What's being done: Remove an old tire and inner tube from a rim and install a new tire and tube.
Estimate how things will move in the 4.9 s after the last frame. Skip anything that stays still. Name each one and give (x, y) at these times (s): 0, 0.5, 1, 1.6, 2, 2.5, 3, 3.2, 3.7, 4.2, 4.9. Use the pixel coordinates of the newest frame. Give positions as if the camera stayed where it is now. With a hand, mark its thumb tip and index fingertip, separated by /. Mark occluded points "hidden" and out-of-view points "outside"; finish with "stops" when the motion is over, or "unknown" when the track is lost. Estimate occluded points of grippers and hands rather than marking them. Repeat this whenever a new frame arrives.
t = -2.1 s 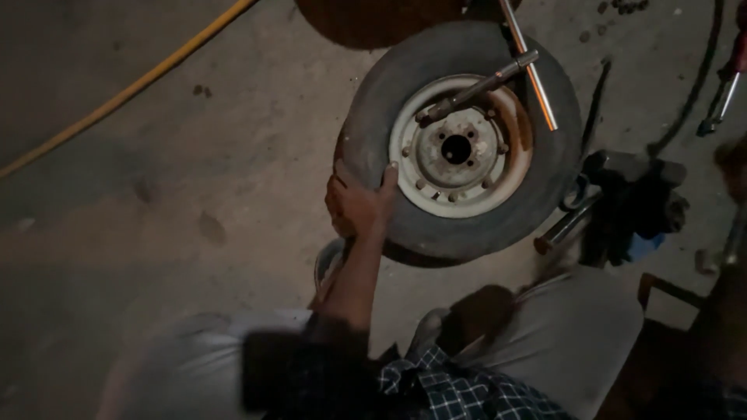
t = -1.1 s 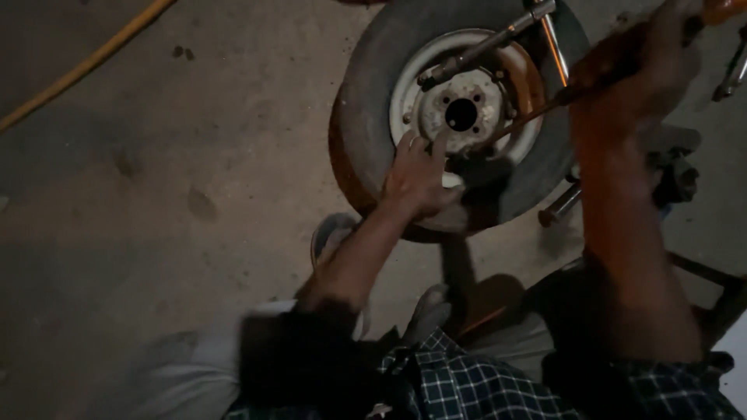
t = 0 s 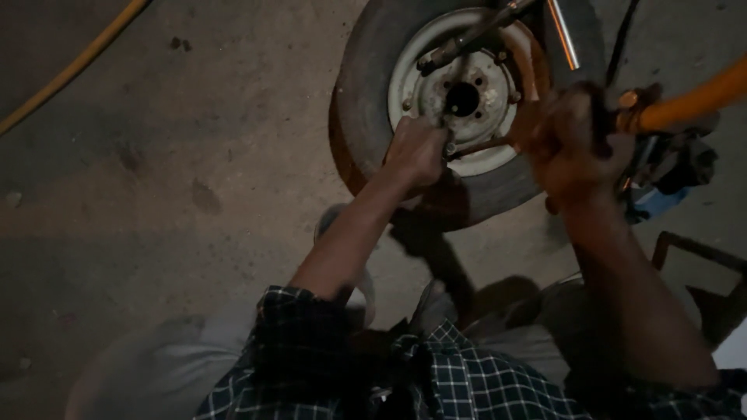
orange air hose with metal inflator nozzle: (624, 119) (558, 185) (550, 204) (579, 183) (560, 179) (564, 190) (604, 151) (625, 145) (587, 151) (583, 157) (578, 157)
left hand: (431, 156)/(434, 154) (450, 180)/(423, 159) (454, 184)/(436, 155) (449, 179)/(435, 162) (462, 176)/(448, 136) (459, 170)/(445, 139) (440, 142)/(444, 134) (433, 149)/(436, 151) (451, 171)/(447, 141) (448, 172)/(436, 145) (427, 143)/(431, 139)
right hand: (617, 106)/(573, 151) (559, 147)/(557, 180) (532, 164)/(535, 180) (557, 151)/(537, 156) (550, 152)/(554, 165) (549, 164)/(554, 169) (563, 124)/(560, 132) (576, 157)/(555, 161) (550, 136)/(527, 150) (570, 129)/(515, 135) (552, 132)/(525, 142)

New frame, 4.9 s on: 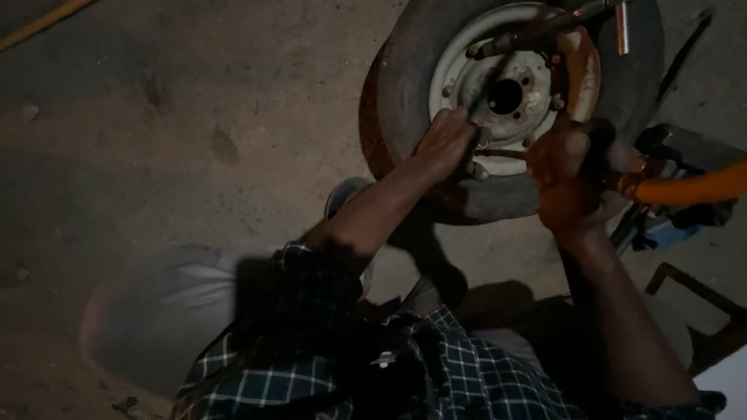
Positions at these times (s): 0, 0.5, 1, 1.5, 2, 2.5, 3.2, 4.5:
orange air hose with metal inflator nozzle: (628, 187) (624, 188) (623, 201) (602, 190) (601, 191) (667, 185) outside outside
steel T-handle socket wrench: (605, 6) (605, 6) (605, 6) (605, 6) (605, 6) (605, 6) (579, 21) (531, 254)
left hand: (459, 143)/(464, 140) (463, 148)/(467, 140) (470, 166)/(471, 145) (460, 160)/(459, 148) (467, 169)/(465, 144) (481, 151)/(475, 135) (438, 123)/(417, 86) (475, 202)/(480, 193)
right hand: (600, 157)/(570, 161) (576, 163)/(568, 177) (589, 171)/(559, 163) (599, 169)/(576, 177) (588, 156)/(584, 175) (628, 158)/(612, 163) (595, 17)/outside (520, 212)/(527, 204)

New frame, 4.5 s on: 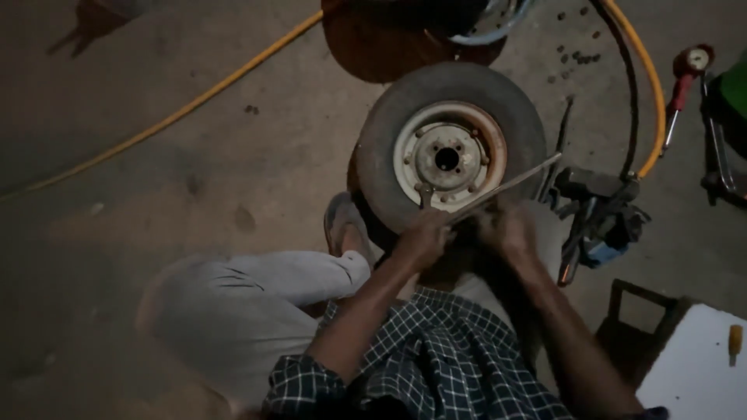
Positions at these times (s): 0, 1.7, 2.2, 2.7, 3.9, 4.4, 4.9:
steel T-handle socket wrench: (473, 207) (549, 108) (540, 105) (574, 103) (558, 143) (523, 124) (542, 127)
left hand: (445, 222)/(448, 217) (490, 141)/(501, 128) (501, 142)/(495, 147) (511, 146)/(505, 148) (492, 163)/(509, 132) (456, 91)/(453, 94) (479, 62)/(473, 73)
right hand: (475, 214)/(480, 211) (596, 112)/(592, 118) unknown

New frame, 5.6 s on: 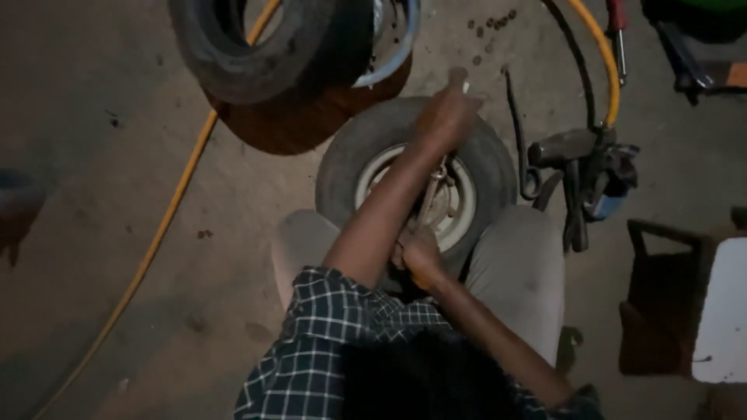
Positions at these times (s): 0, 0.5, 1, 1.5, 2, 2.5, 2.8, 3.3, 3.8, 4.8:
steel T-handle socket wrench: (440, 173) (439, 176) (435, 164) (446, 176) (442, 184) (447, 183) (455, 195) (474, 217) (452, 172) (444, 170)
left hand: (477, 93)/(454, 69) (445, 225)/(421, 197) (379, 149)/(380, 143) (366, 125)/(332, 115) (445, 76)/(420, 38) (494, 94)/(500, 45) (515, 115)/(539, 66) (544, 146)/(580, 110) (455, 161)/(441, 148) (391, 101)/(392, 115)
right hand: (406, 233)/(417, 250) (437, 141)/(430, 108) (481, 165)/(491, 161) (466, 200)/(477, 193) (429, 209)/(434, 228) (410, 207)/(409, 200) (409, 205)/(404, 202) (408, 190)/(393, 197) (496, 157)/(509, 142) (491, 190)/(496, 193)

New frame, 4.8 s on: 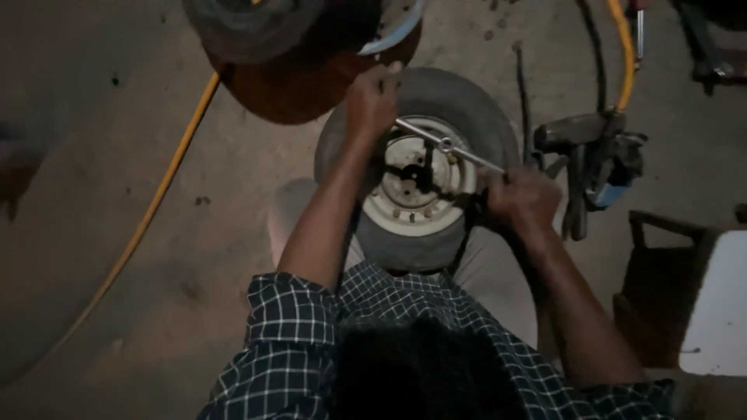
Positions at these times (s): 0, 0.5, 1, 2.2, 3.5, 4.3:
steel T-handle socket wrench: (446, 145) (445, 146) (467, 163) (474, 138) (482, 126) (466, 142)
left hand: (396, 66)/(396, 82) (406, 53)/(398, 57) (377, 146)/(333, 136) (380, 135)/(337, 127) (381, 132)/(338, 126) (378, 127)/(333, 122)
right hand: (493, 167)/(497, 172) (474, 185)/(492, 195) (435, 162)/(443, 160) (447, 140)/(481, 104) (482, 131)/(497, 129) (463, 156)/(471, 148)

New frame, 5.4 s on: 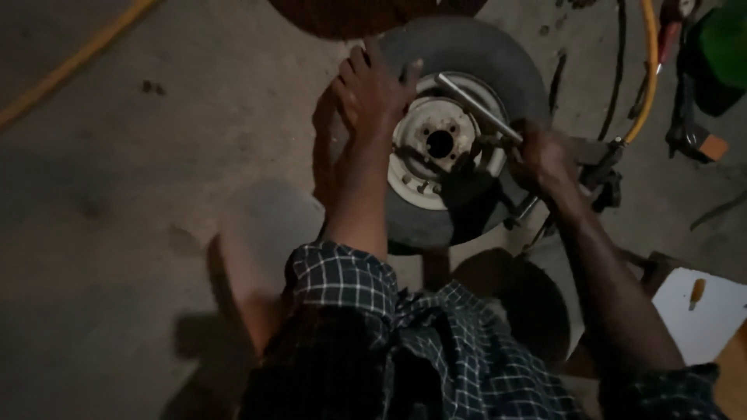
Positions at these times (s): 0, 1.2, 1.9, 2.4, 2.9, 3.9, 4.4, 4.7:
steel T-handle socket wrench: (514, 136) (512, 163) (515, 156) (493, 151) (500, 155) (480, 202) (486, 196) (490, 204)
left hand: (410, 64)/(363, 35) (573, 41)/(556, 50) (628, 70)/(603, 81) (496, 49)/(487, 43) (238, 113)/(244, 115) (334, 168)/(323, 153) (437, 122)/(427, 115) (470, 89)/(454, 124)
right hand: (506, 154)/(506, 143) (488, 194)/(489, 210) (484, 159)/(468, 179) (478, 180)/(486, 174) (494, 148)/(500, 140) (478, 213)/(469, 191) (490, 217)/(496, 193) (496, 231)/(494, 215)

